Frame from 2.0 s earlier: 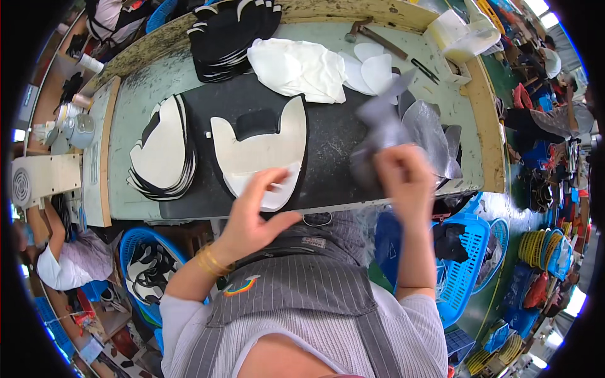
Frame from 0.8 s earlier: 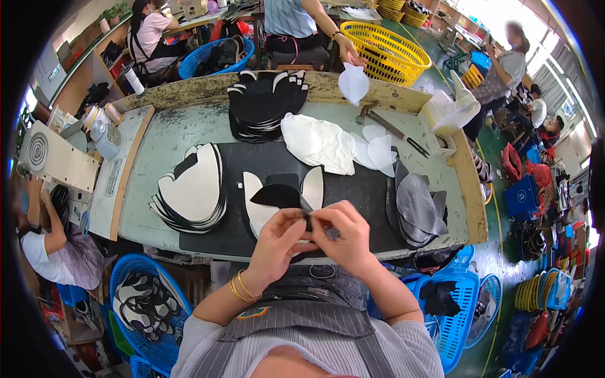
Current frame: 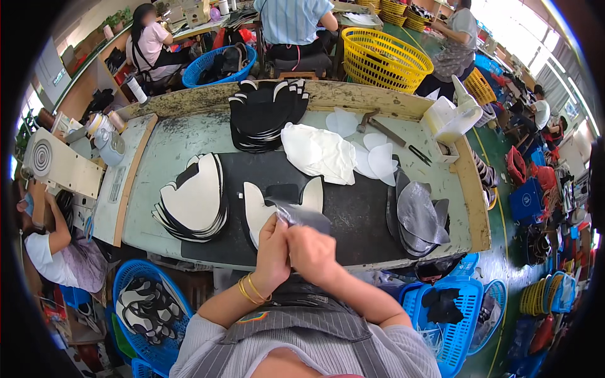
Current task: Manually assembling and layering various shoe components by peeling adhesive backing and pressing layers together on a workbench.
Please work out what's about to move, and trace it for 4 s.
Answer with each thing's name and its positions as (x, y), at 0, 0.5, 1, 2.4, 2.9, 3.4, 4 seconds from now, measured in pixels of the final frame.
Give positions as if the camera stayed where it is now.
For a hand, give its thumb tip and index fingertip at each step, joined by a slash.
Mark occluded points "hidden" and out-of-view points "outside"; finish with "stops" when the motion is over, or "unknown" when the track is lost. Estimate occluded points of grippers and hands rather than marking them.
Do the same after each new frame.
black fabric lining piece: (299, 217) (306, 260) (342, 279) (295, 257) (280, 243) (288, 225) (288, 224)
clear backing film: (298, 215) (376, 276) hidden hidden hidden hidden hidden
left hand: (284, 215)/(292, 216) (287, 216)/(287, 227) (313, 316)/(314, 306) (263, 243)/(275, 242) (258, 226)/(257, 214) (260, 210)/(261, 203) (259, 218)/(253, 204)
right hand: (291, 233)/(293, 230) (402, 277)/(399, 283) (380, 266)/(356, 254) (359, 223)/(315, 231) (327, 229)/(317, 220) (314, 210)/(318, 202) (311, 209)/(319, 207)

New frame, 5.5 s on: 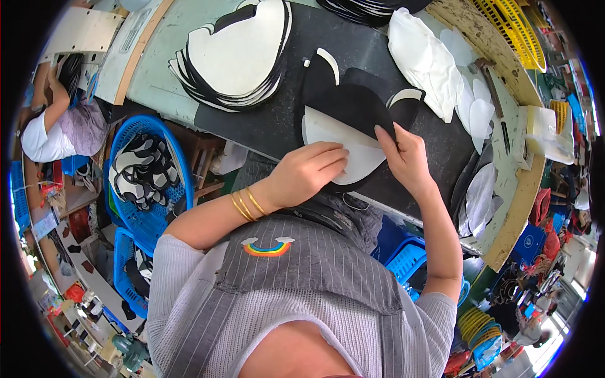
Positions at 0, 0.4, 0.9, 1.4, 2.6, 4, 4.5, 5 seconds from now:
black fabric lining piece: (354, 108) (349, 118) (350, 125) stops
left hand: (335, 177)/(346, 159) (338, 179)/(347, 150) (339, 175)/(339, 152) (335, 178)/(335, 155) (327, 175)/(325, 137) (334, 142)/(336, 92) (318, 192)/(337, 148) (308, 176)/(326, 129)
right hand: (377, 134)/(386, 140) (370, 163)/(357, 138) (369, 168)/(356, 142) (368, 168)/(353, 143) (322, 179)/(334, 132) (304, 219)/(324, 169) (348, 112)/(373, 76) (320, 200)/(328, 145)

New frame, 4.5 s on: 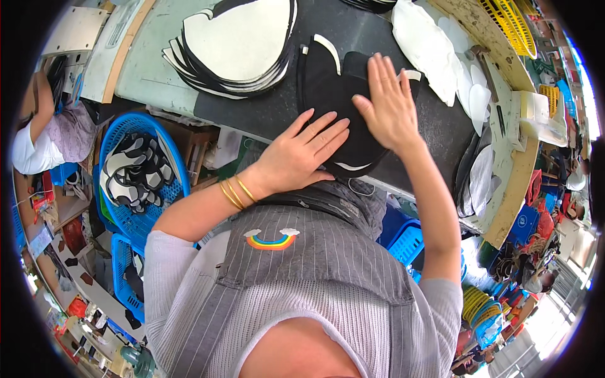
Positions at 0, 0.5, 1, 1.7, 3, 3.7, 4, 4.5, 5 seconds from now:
translucent plastic glue jug: (537, 116) (537, 116) (537, 116) (537, 116) (537, 116) (537, 116) (537, 116) (537, 116) (522, 86)
whitish cone-shaped cap: (559, 117) (559, 117) (559, 117) (559, 117) (559, 117) (559, 117) (559, 117) (556, 121) (552, 90)
left hand: (327, 179)/(345, 133) (315, 164)/(334, 115) (324, 186)/(339, 157) (332, 156)/(333, 152) (318, 168)/(328, 152) (328, 158)/(332, 151) (327, 158)/(332, 154) (316, 167)/(317, 159) (451, 98)/(456, 79)
right hand: (354, 97)/(376, 62) (330, 187)/(335, 130) (364, 185)/(365, 171) (351, 169)/(351, 159) (345, 178)/(358, 167) (347, 173)/(346, 165) (466, 142)/(475, 136) (552, 126)/(554, 145) (534, 84)/(555, 113)

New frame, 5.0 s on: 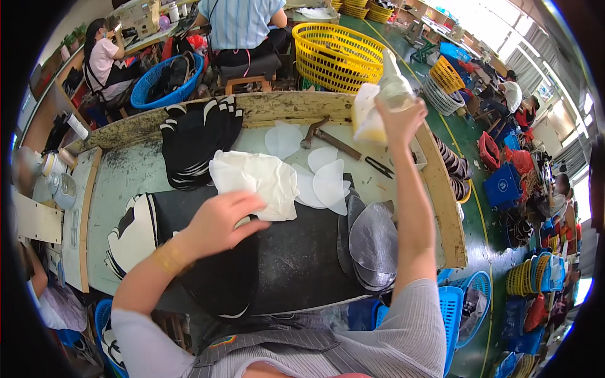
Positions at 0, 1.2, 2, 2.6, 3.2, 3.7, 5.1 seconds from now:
black fabric lining piece: (222, 276) (222, 276) (222, 276) (231, 269) (232, 265) stops
translucent plastic glue jug: (372, 116) (369, 129) (352, 125) stops
whitish cone-shaped cap: (394, 85) (376, 99) (370, 180) stops
yellow glue brush: hidden hidden (380, 117) (486, 142) (263, 341) (238, 349) (216, 339)
left hand: (264, 228)/(260, 207) (368, 122)/(353, 98) (306, 140)/(307, 117) (227, 314)/(225, 303) (222, 303)/(228, 298) (226, 305)/(232, 299) (226, 303)/(234, 299)
right hand: (377, 101)/(419, 98) (404, 104)/(403, 101) (384, 148)/(396, 133) (492, 146)/(483, 136) (285, 333)/(270, 330) (263, 346)/(247, 341) (251, 348)/(226, 338)

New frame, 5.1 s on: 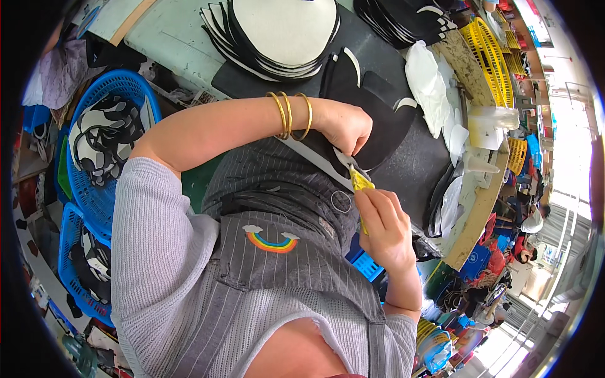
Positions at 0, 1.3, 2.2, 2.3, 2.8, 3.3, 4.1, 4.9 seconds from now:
black fabric lining piece: (376, 121) (371, 121) (376, 119) (387, 107) outside outside (419, 155) (425, 181)
white and black shoe upper: (375, 125) (375, 125) (379, 123) (392, 115) outside outside (423, 166) (423, 193)
yellow glue brush: (360, 186) (517, 139) stops
left hand: (345, 151)/(349, 153) (328, 153)/(349, 137) (339, 126)/(355, 123) (365, 105)/(381, 103) outside outside (407, 174)/(435, 158) (394, 200)/(427, 198)
right hand: (362, 216)/(360, 191) (519, 143)/(520, 139) (431, 179)/(431, 177) (421, 181)/(418, 176) (415, 162)/(409, 157) (421, 140)/(440, 125) (423, 180)/(448, 175) (412, 212)/(430, 205)

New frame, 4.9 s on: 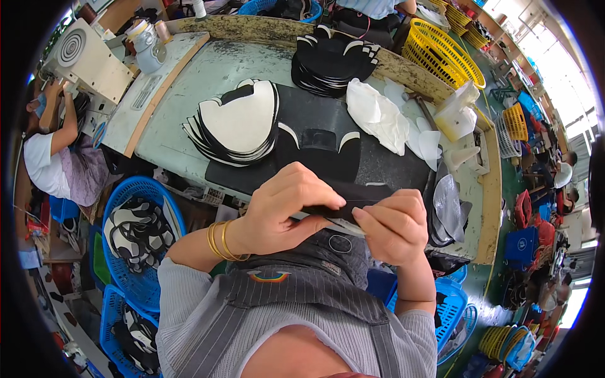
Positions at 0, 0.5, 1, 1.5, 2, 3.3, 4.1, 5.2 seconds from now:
black fabric lining piece: (354, 197) (346, 210) (374, 200) (374, 198) (374, 198) (375, 205) (341, 29) (326, 78)
white and black shoe upper: (352, 206) (347, 214) (374, 198) (375, 196) (375, 196) (376, 203) (341, 27) (326, 78)
left hand: (328, 220)/(338, 207) (325, 234)/(330, 237) (353, 228)/(372, 213) (364, 233)/(374, 229) (363, 231)/(372, 228) (366, 241)/(366, 238) (332, 57)/(331, 51) (304, 209)/(308, 190)
right hand: (359, 226)/(356, 213) (372, 232)/(373, 211) (395, 244)/(406, 230) (346, 289)/(357, 283) (393, 249)/(378, 249) (376, 242)/(384, 227) (384, 209)/(376, 214) (338, 256)/(343, 270)

